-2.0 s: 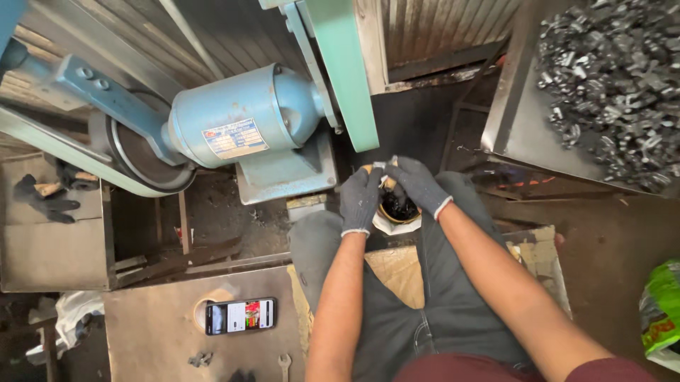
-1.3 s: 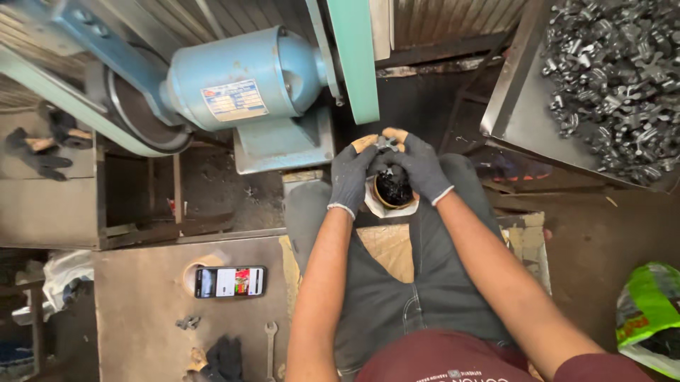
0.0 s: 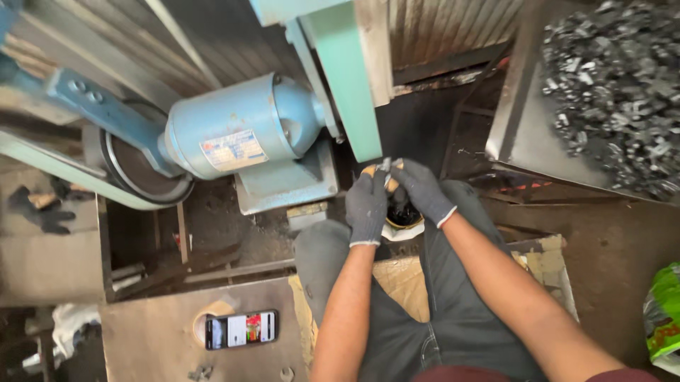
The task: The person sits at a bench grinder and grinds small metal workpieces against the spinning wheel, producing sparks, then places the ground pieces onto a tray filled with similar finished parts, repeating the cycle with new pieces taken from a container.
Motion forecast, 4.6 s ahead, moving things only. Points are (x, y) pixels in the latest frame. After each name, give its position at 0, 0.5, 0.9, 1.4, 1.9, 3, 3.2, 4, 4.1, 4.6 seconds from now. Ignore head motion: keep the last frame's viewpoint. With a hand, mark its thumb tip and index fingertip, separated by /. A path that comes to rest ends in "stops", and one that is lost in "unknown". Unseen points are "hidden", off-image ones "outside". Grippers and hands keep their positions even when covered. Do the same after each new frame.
small metal workpiece: hidden hidden hidden (404, 192) (376, 178) (389, 155) (386, 178) (387, 160) (394, 161) (387, 181)
left hand: (380, 171)/(374, 181) (382, 185)/(378, 183) (424, 202)/(410, 202) (405, 203)/(405, 194) (375, 185)/(370, 191) (386, 162)/(383, 167) (387, 178)/(379, 169) (383, 164)/(382, 173) (381, 168)/(384, 172) (380, 189)/(373, 170)
right hand: (395, 170)/(389, 171) (431, 163)/(429, 155) (559, 137)/(575, 121) (403, 201)/(406, 181) (380, 185)/(376, 181) (396, 164)/(393, 159) (397, 180)/(395, 172) (396, 161)/(395, 158) (397, 170)/(401, 168) (395, 188)/(389, 179)

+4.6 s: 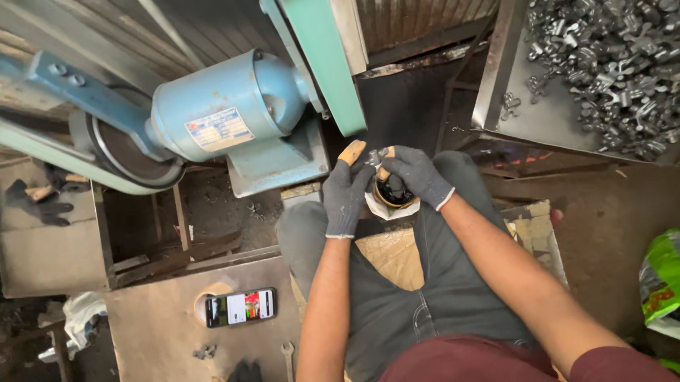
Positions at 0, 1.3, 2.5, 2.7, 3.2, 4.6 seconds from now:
small metal workpiece: (375, 158) (380, 140) hidden hidden hidden hidden
small metal workpiece: hidden hidden (368, 152) (359, 147) (364, 146) (374, 138)
left hand: (368, 166)/(361, 148) (376, 157)/(369, 158) (371, 167)/(366, 167) (359, 159)/(357, 163) (364, 155)/(362, 167) (372, 145)/(370, 150)
right hand: (384, 165)/(377, 157) (396, 139)/(392, 131) (380, 166)/(373, 157) (367, 156)/(362, 152) (372, 150)/(370, 150) (383, 137)/(384, 136)

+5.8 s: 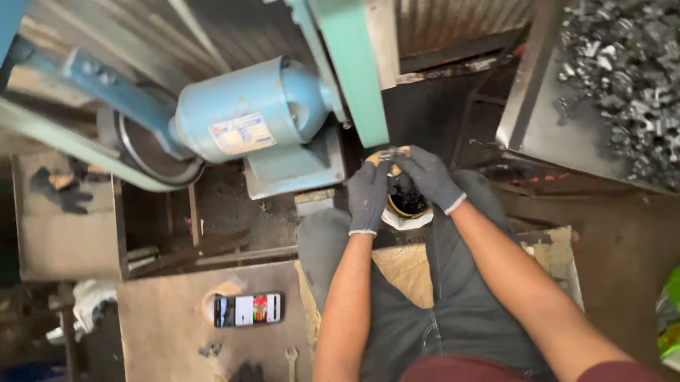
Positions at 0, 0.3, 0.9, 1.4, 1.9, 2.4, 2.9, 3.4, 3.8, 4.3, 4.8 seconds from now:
small metal workpiece: hidden hidden hidden hidden (399, 161) (380, 155) (397, 147) (398, 164) (384, 152) (399, 158) (387, 161)
left hand: (387, 160)/(382, 173) (392, 154)/(386, 157) (413, 185)/(412, 182) (425, 174)/(428, 177) (398, 176)/(391, 174) (381, 164)/(382, 173) (392, 157)/(389, 159) (392, 169)/(388, 159) (382, 159)/(380, 166) (388, 158)/(390, 161) (383, 167)/(378, 165)
right hand: (399, 159)/(398, 161) (403, 145)/(397, 148) (550, 109)/(557, 100) (424, 180)/(417, 171) (408, 174)/(400, 160) (388, 157)/(385, 161) (402, 152)/(397, 152) (403, 167)/(405, 152) (395, 154)/(391, 156) (406, 163)/(404, 154) (397, 164)/(393, 166)

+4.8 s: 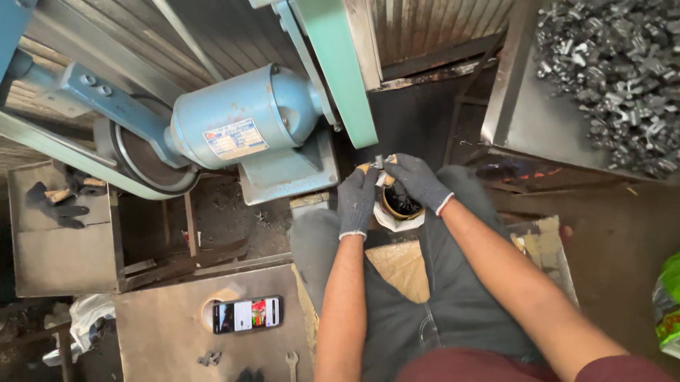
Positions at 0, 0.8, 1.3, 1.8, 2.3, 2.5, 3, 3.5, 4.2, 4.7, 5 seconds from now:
small metal workpiece: (378, 163) (385, 149) (381, 163) (395, 168) hidden hidden hidden hidden hidden hidden hidden
small metal workpiece: hidden hidden hidden hidden hidden hidden hidden hidden hidden (414, 196) (399, 183)
left hand: (374, 169)/(370, 168) (381, 156)/(376, 168) (375, 168)/(371, 171) (392, 169)/(390, 172) (446, 215)/(450, 213) (443, 211)/(446, 207) (440, 237)/(431, 235) (431, 234)/(414, 230) (422, 243)/(413, 231) (411, 208)/(403, 203) (394, 196)/(387, 193)
right hand: (388, 166)/(384, 168) (393, 149)/(389, 152) (389, 166)/(386, 163) (442, 145)/(436, 140) (586, 143)/(586, 138) (544, 125)/(545, 120) (603, 157)/(601, 146) (522, 131)/(534, 128) (582, 125)/(602, 114) (417, 205)/(415, 185) (407, 194)/(398, 176)

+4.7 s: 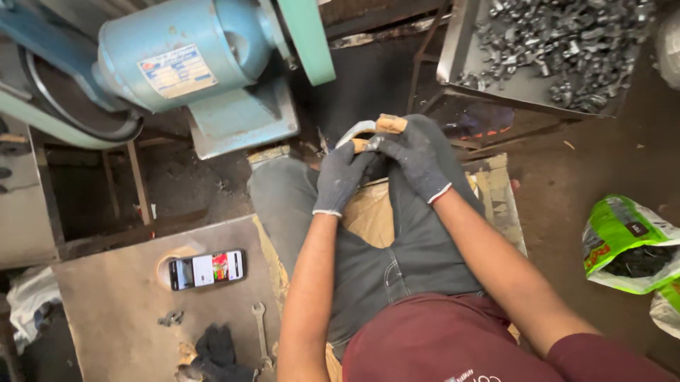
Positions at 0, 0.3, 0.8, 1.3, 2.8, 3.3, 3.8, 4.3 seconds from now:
small metal workpiece: (374, 141) (358, 128) (333, 111) (337, 111) (351, 112) (348, 103) (350, 113) (332, 107)
left hand: (372, 153)/(363, 151) (354, 141)/(347, 140) (334, 115)/(333, 123) (337, 122)/(333, 133) (342, 115)/(340, 108) (344, 111)/(344, 120) (339, 116)/(336, 103) (330, 110)/(328, 116)
right hand: (377, 149)/(374, 129) (367, 138)/(358, 121) (340, 115)/(340, 123) (346, 114)/(339, 110) (355, 117)/(352, 123) (357, 95)/(357, 97) (355, 124)/(345, 116) (339, 104)/(337, 106)

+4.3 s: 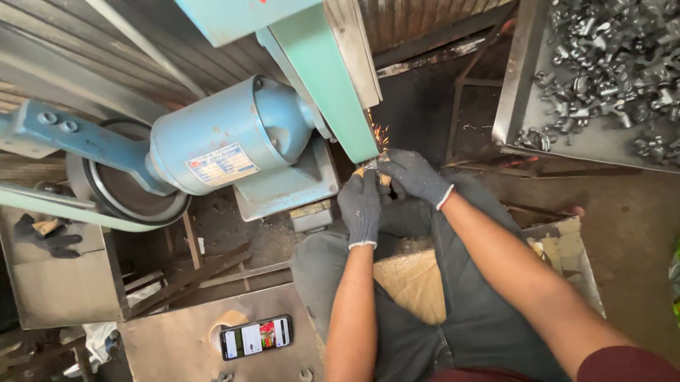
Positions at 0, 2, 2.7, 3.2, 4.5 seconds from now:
small metal workpiece: hidden hidden (415, 193) (376, 173) (393, 170)
left hand: (370, 170)/(368, 174) (429, 182)/(431, 175) (416, 198)/(414, 197) (376, 182)/(371, 185) (386, 183)/(380, 172)

